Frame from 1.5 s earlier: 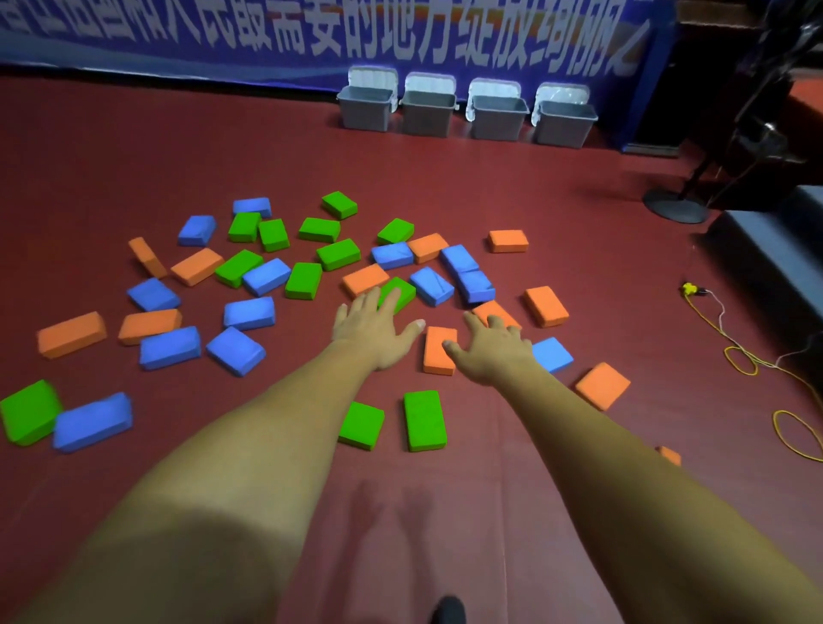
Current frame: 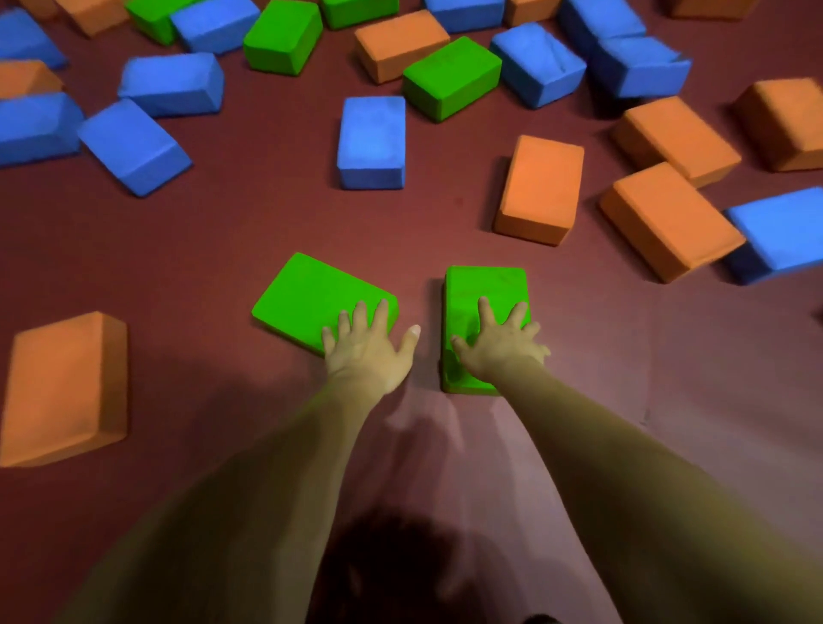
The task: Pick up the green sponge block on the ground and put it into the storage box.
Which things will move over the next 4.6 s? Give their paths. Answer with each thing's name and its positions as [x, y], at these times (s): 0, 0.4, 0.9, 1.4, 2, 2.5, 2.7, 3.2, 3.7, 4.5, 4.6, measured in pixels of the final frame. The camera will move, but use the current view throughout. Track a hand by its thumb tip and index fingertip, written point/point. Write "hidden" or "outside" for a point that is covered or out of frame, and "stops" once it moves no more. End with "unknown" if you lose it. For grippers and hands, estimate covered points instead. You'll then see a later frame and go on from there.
green sponge block: [321, 302] [321, 302] [324, 311] [359, 345] [365, 339] outside hidden hidden hidden hidden hidden
green sponge block: [486, 327] [486, 327] [486, 328] [488, 334] [493, 331] outside hidden hidden hidden hidden hidden
left hand: [414, 326]/[380, 299] [383, 324]/[348, 299] [392, 285]/[357, 266] [417, 355]/[399, 321] [420, 342]/[365, 294] outside unknown
right hand: [452, 336]/[487, 297] [425, 338]/[480, 286] [431, 341]/[477, 295] [439, 355]/[477, 299] [447, 343]/[490, 293] outside unknown

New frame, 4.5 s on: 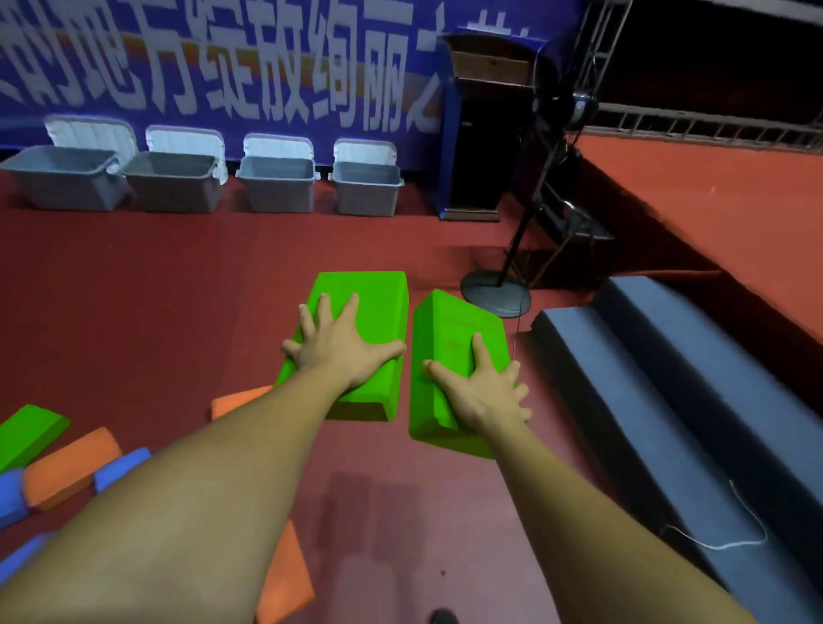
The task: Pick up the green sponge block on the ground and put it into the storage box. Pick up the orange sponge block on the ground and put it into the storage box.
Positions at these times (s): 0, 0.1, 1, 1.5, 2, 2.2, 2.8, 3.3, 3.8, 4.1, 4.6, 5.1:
green sponge block: [350, 342] [376, 318] [362, 171] [367, 133] [353, 139] [350, 135] [352, 162] [359, 177] [351, 180] [351, 180] hidden hidden
green sponge block: [459, 372] [484, 323] [432, 138] [423, 101] [399, 106] [394, 107] [382, 136] [379, 152] [369, 159] [369, 159] hidden hidden
left hand: [406, 347]/[353, 294] [434, 306]/[382, 266] [399, 136]/[372, 120] [397, 98]/[374, 90] [376, 101]/[358, 97] [372, 98]/[355, 95] [369, 127]/[355, 125] [367, 141]/[356, 142] [344, 100]/[333, 101] [314, 106]/[299, 106] [273, 136]/[255, 144] [244, 191]/[233, 207]
right hand: [426, 361]/[479, 333] [452, 319]/[497, 297] [418, 139]/[440, 142] [410, 102]/[426, 106] [390, 104]/[404, 108] [385, 103]/[399, 108] [375, 127]/[386, 135] [375, 145]/[383, 149] [350, 109]/[354, 112] [318, 112]/[317, 113] [274, 144]/[261, 145] [242, 197]/[222, 200]

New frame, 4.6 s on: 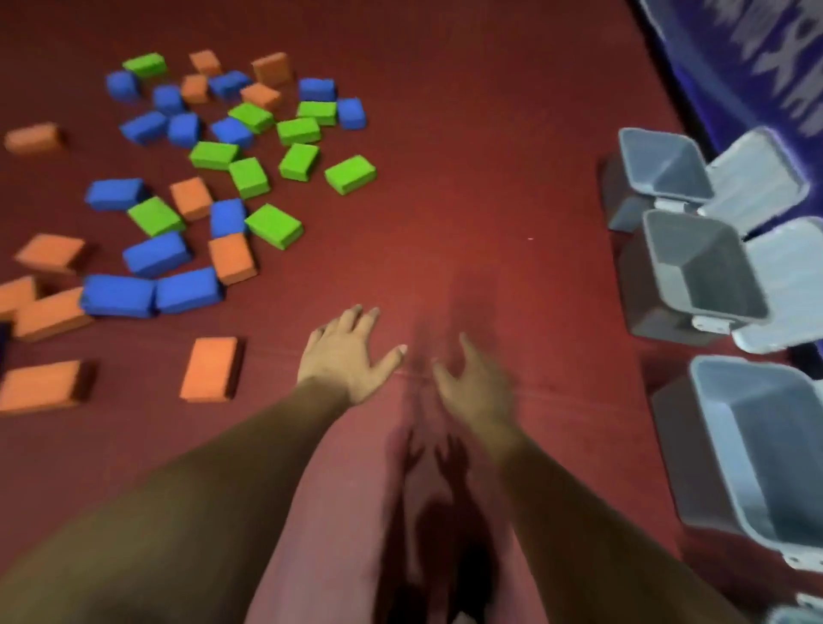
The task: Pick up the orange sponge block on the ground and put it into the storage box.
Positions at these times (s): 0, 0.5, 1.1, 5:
orange sponge block: [42, 386] [42, 386] [42, 386] [157, 282]
orange sponge block: [211, 368] [211, 368] [211, 368] [238, 309]
left hand: [403, 344]/[375, 305] [187, 289]/[162, 277] [46, 288]/[35, 286] [180, 295]/[163, 261]
right hand: [433, 360]/[464, 334] [228, 297]/[254, 272] [96, 296]/[129, 277] [188, 302]/[236, 277]

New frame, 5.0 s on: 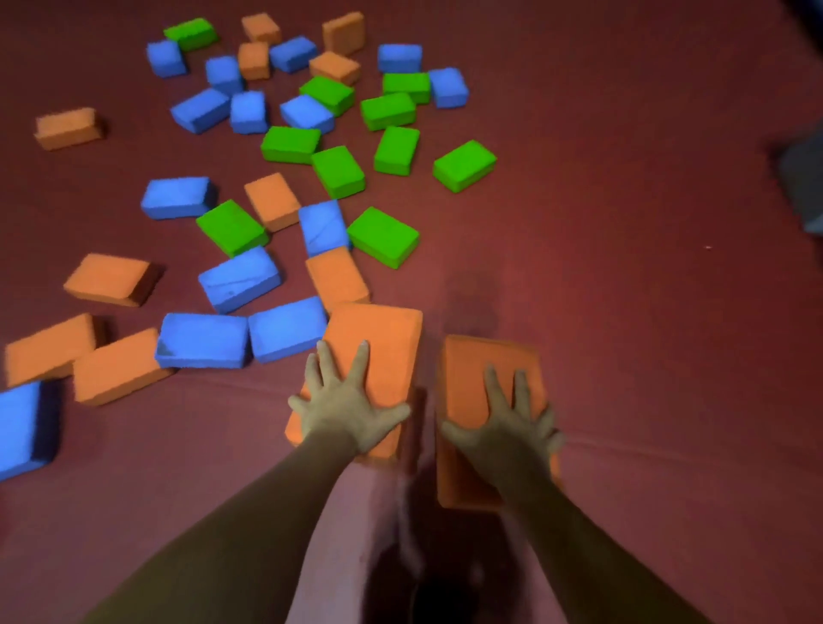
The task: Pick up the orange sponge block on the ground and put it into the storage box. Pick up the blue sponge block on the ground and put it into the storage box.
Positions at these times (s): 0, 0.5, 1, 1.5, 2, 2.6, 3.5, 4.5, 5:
orange sponge block: [361, 377] outside outside outside outside outside hidden hidden hidden
orange sponge block: [494, 419] outside outside hidden hidden outside hidden hidden hidden
left hand: [412, 405]/[364, 337] outside outside outside outside outside outside [397, 253]/[358, 250] [248, 274]/[224, 276]
right hand: [435, 424]/[492, 366] outside outside outside unknown

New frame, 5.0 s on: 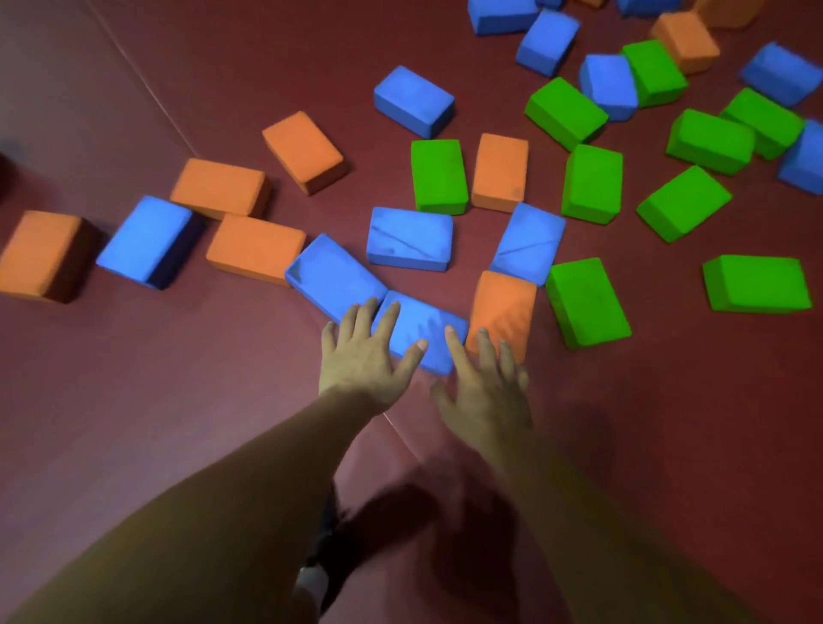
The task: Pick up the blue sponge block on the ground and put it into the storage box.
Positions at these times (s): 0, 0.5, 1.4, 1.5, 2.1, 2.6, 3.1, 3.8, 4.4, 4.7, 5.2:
blue sponge block: [334, 278] [334, 278] [335, 288] [334, 289] [341, 306] [346, 311] [386, 297] [655, 400] outside hidden hidden
blue sponge block: [422, 331] [422, 331] [420, 326] [424, 326] [430, 322] [432, 323] [473, 316] outside outside hidden hidden
left hand: [420, 341]/[392, 303] [391, 313]/[385, 291] [368, 321]/[378, 271] [372, 319]/[376, 270] [391, 308]/[364, 261] [381, 323]/[377, 276] [427, 292]/[405, 244] [759, 435]/[720, 331] outside unknown
right hand: [433, 390]/[449, 336] [395, 331]/[403, 296] [398, 333]/[417, 289] [401, 327]/[427, 288] [403, 317]/[436, 283] [402, 329]/[424, 291] [445, 307]/[484, 278] [770, 474]/outside outside unknown

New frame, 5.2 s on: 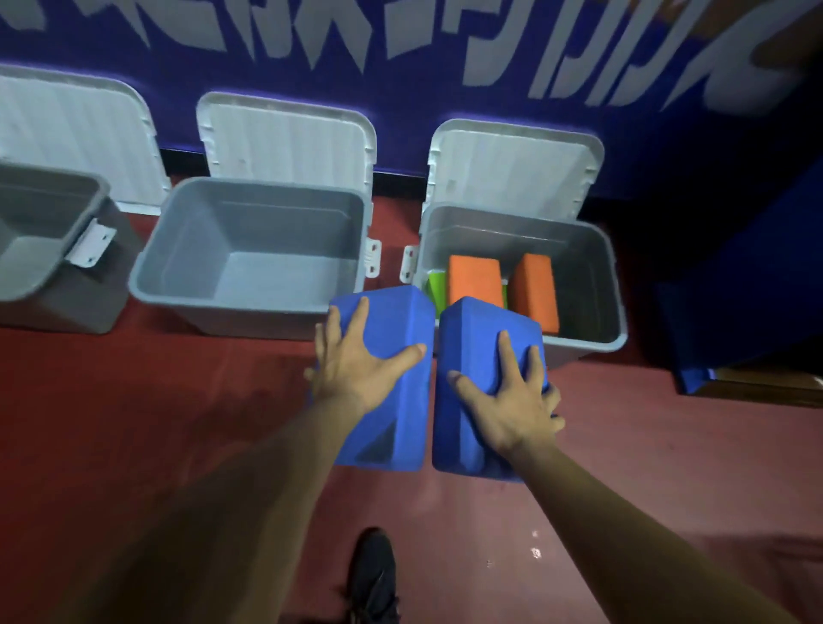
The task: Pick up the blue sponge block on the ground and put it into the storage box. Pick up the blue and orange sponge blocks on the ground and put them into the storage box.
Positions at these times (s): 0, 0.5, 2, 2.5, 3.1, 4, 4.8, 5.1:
blue sponge block: [375, 377] [467, 278] [419, 282] hidden hidden hidden hidden hidden
blue sponge block: [490, 387] [540, 290] [468, 275] hidden hidden hidden hidden hidden
left hand: [422, 346]/[362, 296] [501, 266]/[455, 231] [253, 368]/[221, 361] outside unknown
right hand: [452, 374]/[506, 332] [533, 274]/[563, 262] [287, 363]/[282, 333] outside unknown

